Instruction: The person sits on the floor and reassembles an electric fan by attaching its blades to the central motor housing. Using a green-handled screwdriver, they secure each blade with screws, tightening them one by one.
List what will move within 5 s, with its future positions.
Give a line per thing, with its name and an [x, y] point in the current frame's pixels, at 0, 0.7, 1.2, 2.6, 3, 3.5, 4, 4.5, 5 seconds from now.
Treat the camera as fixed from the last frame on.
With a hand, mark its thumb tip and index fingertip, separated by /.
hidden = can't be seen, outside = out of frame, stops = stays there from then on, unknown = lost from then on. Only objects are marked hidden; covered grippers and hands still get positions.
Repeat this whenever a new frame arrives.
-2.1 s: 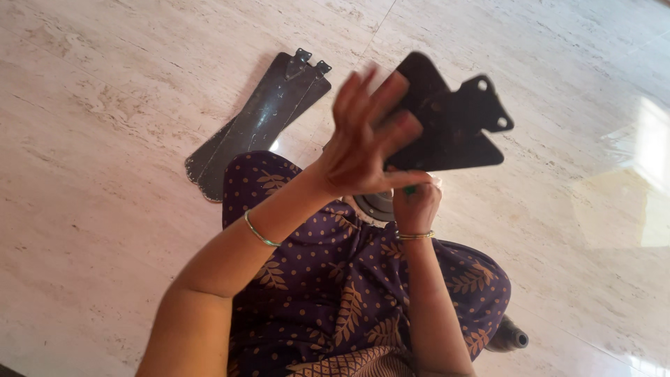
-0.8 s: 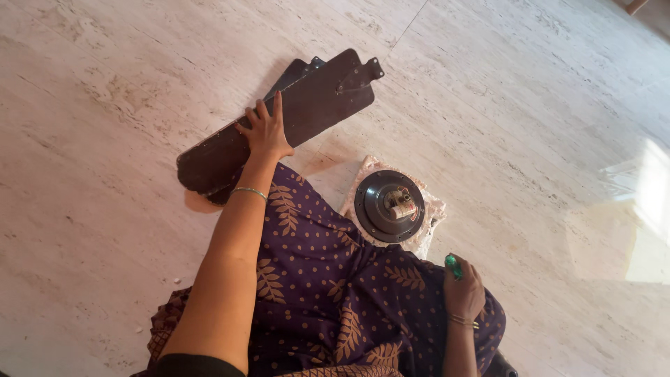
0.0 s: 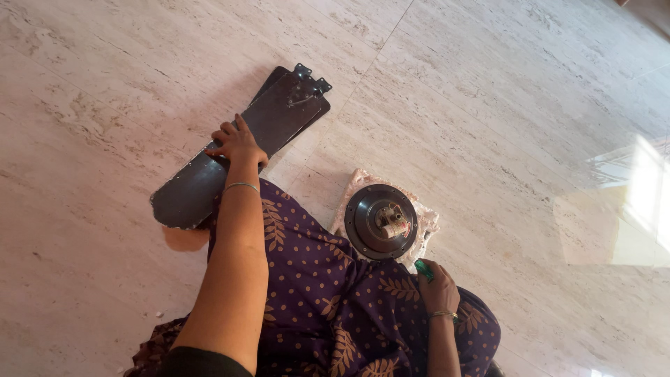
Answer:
green-handled screwdriver: [424, 269] [422, 268] [411, 277] [369, 276] [430, 259] [426, 254] [423, 257] [422, 258] [430, 256]
round fan motor housing: [381, 221] [381, 221] [381, 221] [381, 221] [381, 221] [378, 214] [380, 214] [382, 214] [394, 204]
white foam packing block: [385, 223] [385, 223] [385, 223] [385, 223] [385, 223] [425, 194] [416, 195] [412, 195] [417, 190]
left hand: [261, 168]/[235, 115] [262, 157]/[246, 122] [303, 197]/[300, 185] [343, 264]/[332, 263] [352, 241]/[341, 233] [343, 225]/[331, 197] [332, 246]/[329, 198] [327, 238]/[333, 199] [336, 230]/[347, 188]
right hand: [419, 268]/[423, 262] [418, 269]/[421, 262] [414, 279]/[412, 274] [375, 274]/[375, 271] [422, 256]/[427, 257] [422, 254]/[426, 258] [416, 257]/[426, 261] [417, 259]/[426, 265] [423, 256]/[432, 262]

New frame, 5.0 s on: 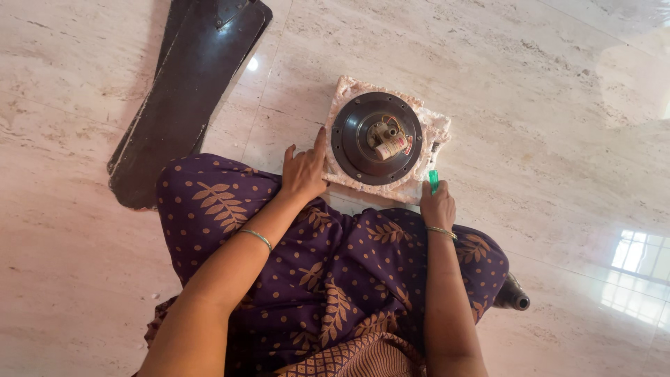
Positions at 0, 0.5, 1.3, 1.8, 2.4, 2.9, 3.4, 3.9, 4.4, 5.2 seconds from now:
dark brown fan blade: [191, 101] [191, 101] [191, 101] [191, 101] [191, 101] [191, 101] [201, 105] [200, 111] [216, 104] [203, 123]
green-handled screwdriver: [433, 181] [430, 180] [428, 179] [426, 179] [425, 179] [441, 198] [371, 240] [367, 232] stops
left hand: [318, 178]/[319, 127] [320, 179]/[320, 125] [357, 191]/[342, 132] [356, 189]/[342, 131] [355, 187]/[342, 130] [256, 105]/[218, 56] [236, 106]/[179, 51] [242, 107]/[188, 46] [254, 120]/[215, 41] [236, 159]/[263, 99]
right hand: [425, 183]/[436, 187] [423, 182]/[435, 186] [423, 182]/[431, 186] [422, 183]/[432, 187] [423, 184]/[429, 186] [429, 203]/[441, 196] [373, 242]/[369, 228] [366, 235]/[366, 223] stops

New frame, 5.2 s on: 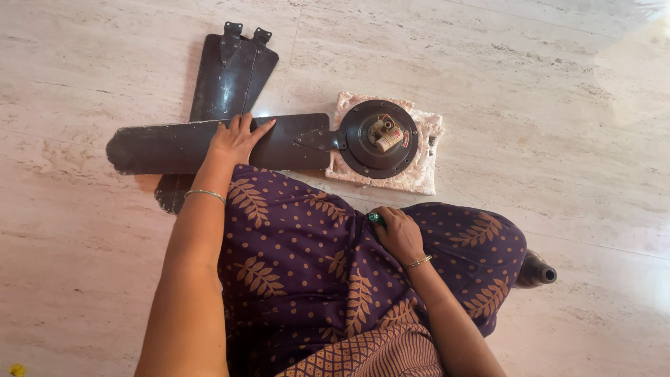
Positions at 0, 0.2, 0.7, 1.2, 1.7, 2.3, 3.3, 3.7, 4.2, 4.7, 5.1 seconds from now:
dark brown fan blade: [224, 145] [225, 148] [224, 148] [236, 167] [237, 165] [234, 165] [226, 159] [230, 149] [221, 150] [230, 151] [230, 152]
green-handled screwdriver: [375, 219] [373, 217] [370, 215] [370, 214] [372, 214] [373, 215] [373, 215] [374, 215] [365, 212] [367, 198] [367, 198]
left hand: [254, 172]/[272, 118] [252, 167]/[273, 117] [251, 161]/[276, 118] [283, 173]/[279, 123] [327, 174]/[335, 131] [319, 187]/[337, 128] [314, 182]/[340, 133] stops
right hand: [376, 221]/[375, 213] [374, 221]/[373, 213] [371, 218]/[370, 210] [370, 216]/[371, 209] [371, 217]/[371, 209] [371, 216]/[371, 208] [371, 216]/[372, 209] [371, 216]/[372, 208] [368, 211]/[373, 202] [439, 158]/[441, 154] [436, 158]/[437, 154]

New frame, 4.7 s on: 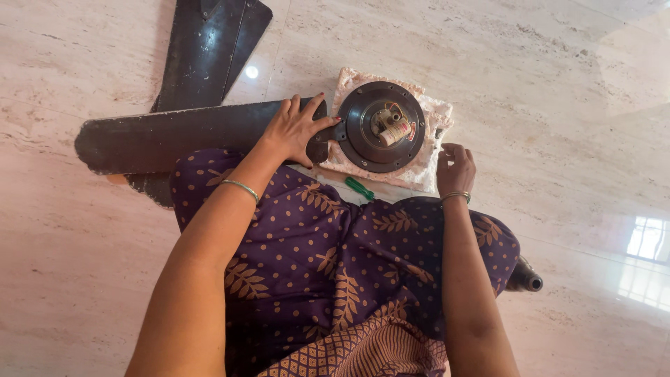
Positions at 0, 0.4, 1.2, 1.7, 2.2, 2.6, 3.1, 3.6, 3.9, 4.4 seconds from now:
right hand: [442, 153]/[444, 149] [437, 151]/[438, 146] [341, 142]/[339, 138] [343, 139]/[341, 137] [339, 140]/[341, 136] [338, 141]/[341, 137] [342, 140]/[342, 138] [339, 139]/[343, 136] stops

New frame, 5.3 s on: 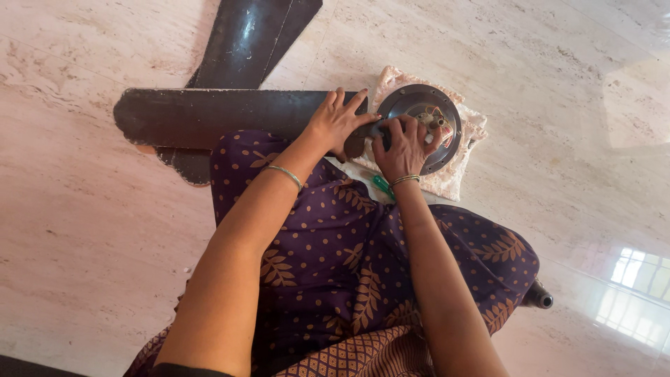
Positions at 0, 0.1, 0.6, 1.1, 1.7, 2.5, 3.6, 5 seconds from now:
small dark screw: hidden hidden hidden hidden hidden hidden [375, 113] [376, 73]
left hand: [341, 162]/[377, 113] [341, 162]/[377, 113] [341, 164]/[377, 114] [341, 163]/[377, 113] [339, 165]/[376, 115] [340, 165]/[379, 115] [338, 161]/[372, 113] [361, 85]/[357, 66]
right hand: [377, 136]/[384, 131] [378, 136]/[383, 132] [377, 134]/[385, 132] [376, 133]/[384, 132] [471, 148]/[479, 140] [470, 152]/[474, 150] [373, 116]/[372, 107] [367, 165]/[366, 160]

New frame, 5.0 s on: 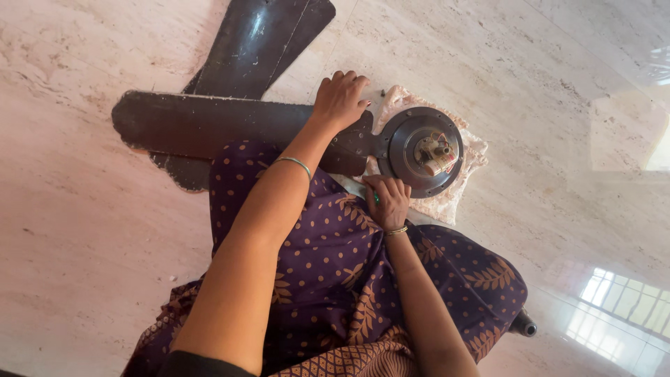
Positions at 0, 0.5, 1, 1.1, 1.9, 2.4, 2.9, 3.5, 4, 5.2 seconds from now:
small dark screw: [383, 93] [384, 108] [384, 125] [378, 159] hidden hidden hidden hidden hidden hidden
left hand: [367, 104]/[365, 85] [377, 97]/[377, 97] [379, 127]/[377, 123] [375, 154]/[370, 149] [360, 129]/[358, 107] stops
right hand: [368, 184]/[367, 179] [366, 190]/[365, 183] [366, 184]/[371, 176] [369, 183]/[380, 170] [389, 136]/[388, 130] [389, 136]/[388, 128] [386, 135]/[385, 129] [382, 133]/[391, 133] stops

